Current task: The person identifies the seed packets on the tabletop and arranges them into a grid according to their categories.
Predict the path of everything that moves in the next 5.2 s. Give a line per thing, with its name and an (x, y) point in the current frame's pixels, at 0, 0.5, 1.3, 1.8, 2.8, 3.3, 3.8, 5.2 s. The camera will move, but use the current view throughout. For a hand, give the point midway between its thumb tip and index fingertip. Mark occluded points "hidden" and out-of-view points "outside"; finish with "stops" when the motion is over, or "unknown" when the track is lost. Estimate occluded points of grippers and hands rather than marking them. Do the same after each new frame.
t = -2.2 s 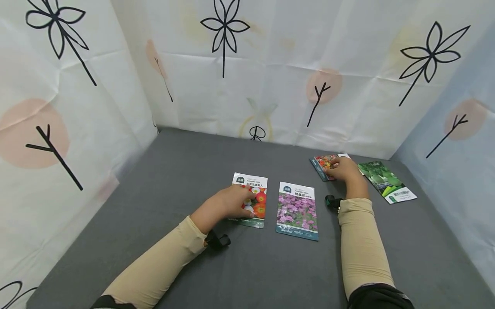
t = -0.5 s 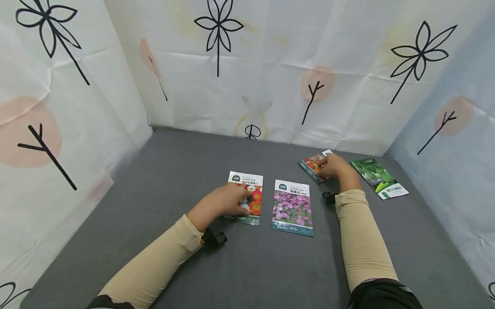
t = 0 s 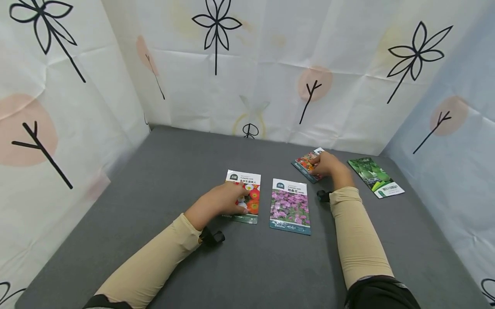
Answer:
multicolored flower seed packet: (312, 164) (309, 163) (304, 163) (301, 162) (294, 161) (291, 160) (289, 161) (282, 159)
right hand: (310, 167) (307, 167) (302, 167) (300, 167) (292, 166) (288, 165) (285, 164) (277, 164)

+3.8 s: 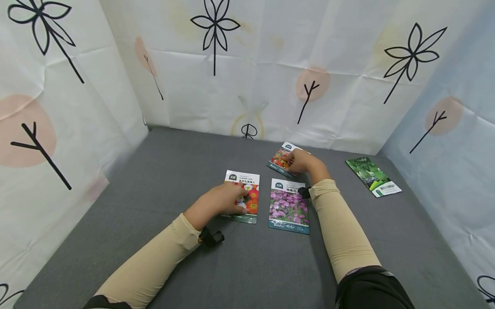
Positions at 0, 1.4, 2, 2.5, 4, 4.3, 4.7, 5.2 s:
multicolored flower seed packet: (288, 160) (280, 159) (273, 160) (266, 158) (250, 154) (248, 154) stops
right hand: (283, 164) (275, 164) (268, 164) (261, 163) (247, 161) (245, 160) (245, 160) (244, 155)

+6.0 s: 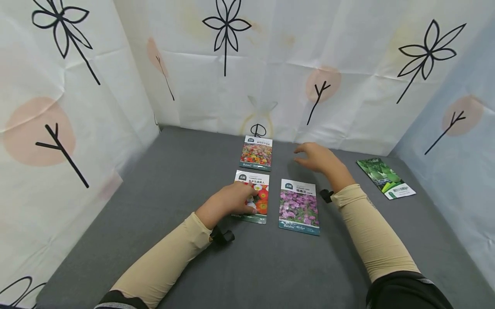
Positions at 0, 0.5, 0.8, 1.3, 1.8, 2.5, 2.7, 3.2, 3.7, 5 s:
right hand: (293, 157) (322, 161) (341, 163) (365, 163) (386, 171) (385, 181) (383, 182) stops

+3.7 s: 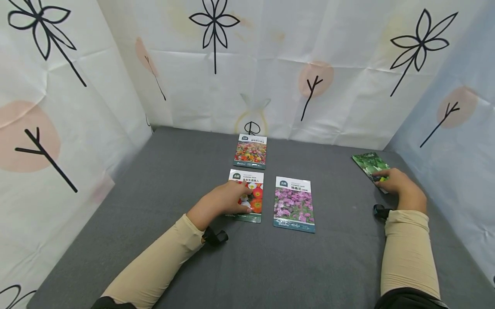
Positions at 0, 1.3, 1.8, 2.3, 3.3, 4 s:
green leafy plant seed packet: (378, 173) hidden (375, 173) (372, 173) (367, 171) (362, 170)

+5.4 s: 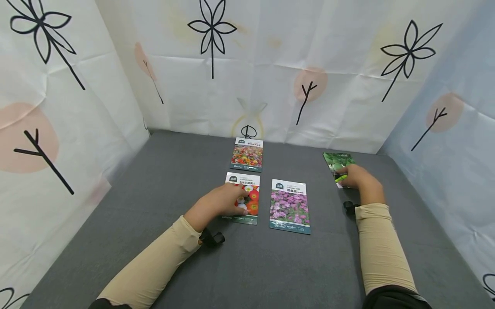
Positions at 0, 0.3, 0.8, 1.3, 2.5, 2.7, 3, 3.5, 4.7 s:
green leafy plant seed packet: (343, 170) (339, 169) (334, 168) (328, 167) (312, 164) (309, 163) (307, 163) (301, 162) (292, 160)
right hand: (339, 178) (334, 177) (329, 175) (323, 173) (306, 171) (303, 170) (301, 170) (295, 169) (284, 168)

